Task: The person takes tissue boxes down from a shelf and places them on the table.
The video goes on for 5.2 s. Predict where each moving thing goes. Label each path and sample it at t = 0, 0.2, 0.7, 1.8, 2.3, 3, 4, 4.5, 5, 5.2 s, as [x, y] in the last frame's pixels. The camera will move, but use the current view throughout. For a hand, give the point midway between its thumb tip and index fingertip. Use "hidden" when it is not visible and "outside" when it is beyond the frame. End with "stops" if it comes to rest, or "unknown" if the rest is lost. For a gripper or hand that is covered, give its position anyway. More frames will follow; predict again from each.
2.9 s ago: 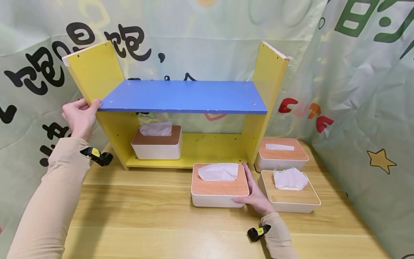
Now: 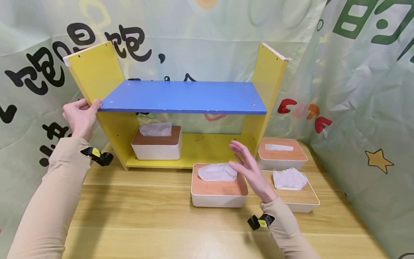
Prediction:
right hand: [235, 152] [226, 148] [207, 144] [184, 125] [176, 129] [178, 136] stops

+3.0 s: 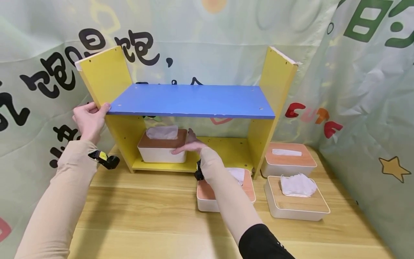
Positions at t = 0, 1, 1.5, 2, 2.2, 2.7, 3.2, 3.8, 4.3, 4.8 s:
right hand: [184, 139] [184, 141] [184, 141] [184, 142] [184, 141] [180, 137] [177, 132] [181, 128] stops

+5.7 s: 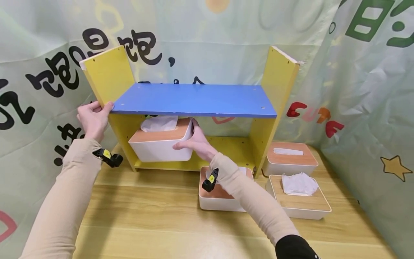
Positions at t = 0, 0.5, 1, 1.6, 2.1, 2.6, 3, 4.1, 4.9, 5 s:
white tissue box with wooden lid: [161, 140] [159, 148] [160, 157] [158, 166] [155, 174] [154, 181] [153, 183] [156, 186] stops
right hand: [186, 130] [185, 139] [185, 149] [181, 160] [175, 167] [174, 174] [173, 177] [180, 183] [178, 182] [177, 181]

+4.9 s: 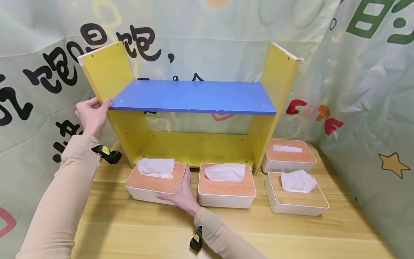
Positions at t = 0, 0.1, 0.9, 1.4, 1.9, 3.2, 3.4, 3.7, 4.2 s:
right hand: [177, 179] [176, 178] [177, 178] [177, 179] [177, 179] [179, 161] [183, 155] [194, 145] [218, 142]

